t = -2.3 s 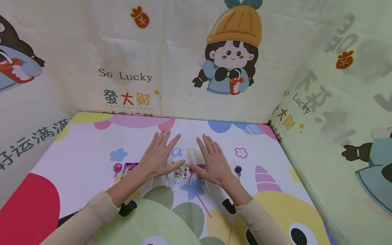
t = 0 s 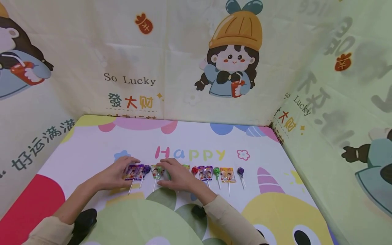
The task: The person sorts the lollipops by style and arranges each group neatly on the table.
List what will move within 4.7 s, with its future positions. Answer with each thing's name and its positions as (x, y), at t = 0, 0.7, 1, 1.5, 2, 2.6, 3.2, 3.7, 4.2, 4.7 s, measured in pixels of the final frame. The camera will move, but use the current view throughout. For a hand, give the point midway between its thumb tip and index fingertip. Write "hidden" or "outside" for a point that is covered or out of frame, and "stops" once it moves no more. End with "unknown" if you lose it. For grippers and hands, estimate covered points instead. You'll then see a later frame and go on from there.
lollipop in flat purple packet: (135, 172) (135, 173) (135, 172) (136, 171) (136, 170) (135, 163) (138, 164) stops
left hand: (135, 175) (135, 177) (135, 177) (136, 175) (136, 174) (134, 167) (136, 156) (136, 159) (137, 161) (137, 170)

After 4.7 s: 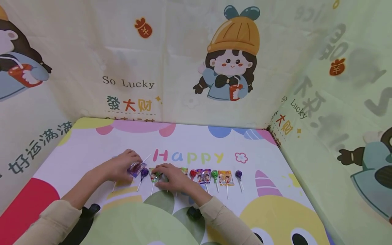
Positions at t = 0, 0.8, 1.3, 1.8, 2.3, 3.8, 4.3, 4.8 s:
lollipop in flat purple packet: (137, 167) (137, 169) (136, 169) (137, 169) (141, 166) (142, 154) (134, 141) (132, 141)
left hand: (135, 173) (136, 174) (135, 173) (135, 174) (136, 172) (137, 159) (129, 137) (128, 136)

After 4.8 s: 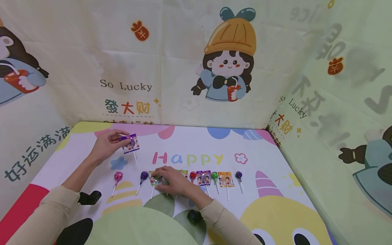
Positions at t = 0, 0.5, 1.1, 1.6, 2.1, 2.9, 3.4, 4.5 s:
lollipop in flat purple packet: (130, 144) (134, 145) (134, 148) stops
lollipop in flat green packet: (154, 178) (154, 178) (154, 178) (154, 178) (154, 178) (154, 178) (156, 179) (158, 161)
left hand: (126, 139) (134, 142) (134, 144) (130, 145) (130, 150) stops

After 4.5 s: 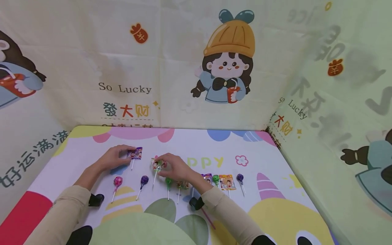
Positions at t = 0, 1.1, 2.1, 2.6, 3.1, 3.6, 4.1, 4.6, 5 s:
lollipop in flat green packet: (159, 164) (151, 154) stops
lollipop in flat green packet: (183, 184) (183, 184) (183, 184) (183, 184) (183, 184) (183, 184) (183, 184) (183, 184) (180, 172)
right hand: (155, 168) (147, 157) (145, 155) (148, 154) (159, 157) (166, 166) (174, 174) (177, 182) (177, 184)

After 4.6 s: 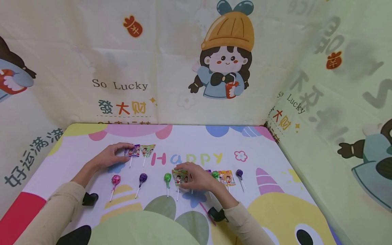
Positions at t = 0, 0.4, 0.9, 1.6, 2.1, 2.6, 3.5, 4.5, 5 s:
lollipop in flat green packet: (180, 177) (180, 177) (180, 177) (181, 178) (180, 178) (182, 178) (180, 167) (168, 153) (163, 151)
right hand: (176, 179) (176, 182) (176, 181) (177, 182) (176, 181) (176, 180) (175, 169) (162, 156) (158, 154)

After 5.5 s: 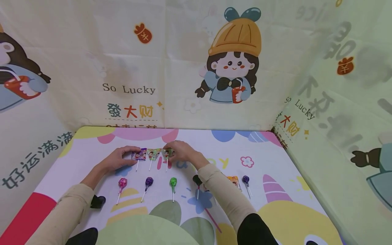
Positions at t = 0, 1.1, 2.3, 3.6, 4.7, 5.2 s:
right hand: (165, 156) (169, 157) (183, 165) (202, 179) (209, 188) (209, 187)

